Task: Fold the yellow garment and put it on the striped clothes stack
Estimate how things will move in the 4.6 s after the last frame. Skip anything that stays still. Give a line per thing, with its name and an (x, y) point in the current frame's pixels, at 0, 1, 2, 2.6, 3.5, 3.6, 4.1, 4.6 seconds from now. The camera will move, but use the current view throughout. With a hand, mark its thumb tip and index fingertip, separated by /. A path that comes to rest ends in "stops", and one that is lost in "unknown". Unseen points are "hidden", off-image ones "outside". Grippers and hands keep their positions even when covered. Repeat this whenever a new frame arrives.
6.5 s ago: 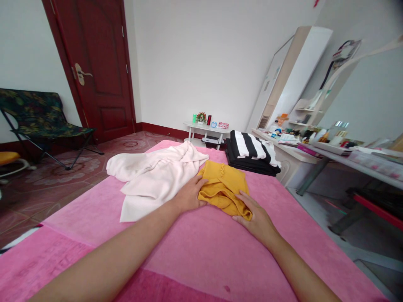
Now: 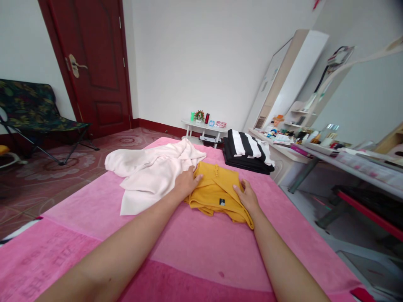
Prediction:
yellow garment: (219, 192) (225, 184) (238, 189) (236, 184) (250, 140) stops
left hand: (202, 175)/(195, 169) (254, 239)/(253, 200) (228, 221)/(233, 197) (210, 165)/(211, 166) (211, 173)/(213, 173) stops
right hand: (235, 185)/(241, 178) (225, 183)/(229, 172) (256, 194)/(245, 189) (251, 187)/(242, 181) (257, 149)/(253, 144) (257, 143)/(255, 142) (230, 139)/(231, 137) (228, 131)/(229, 127)

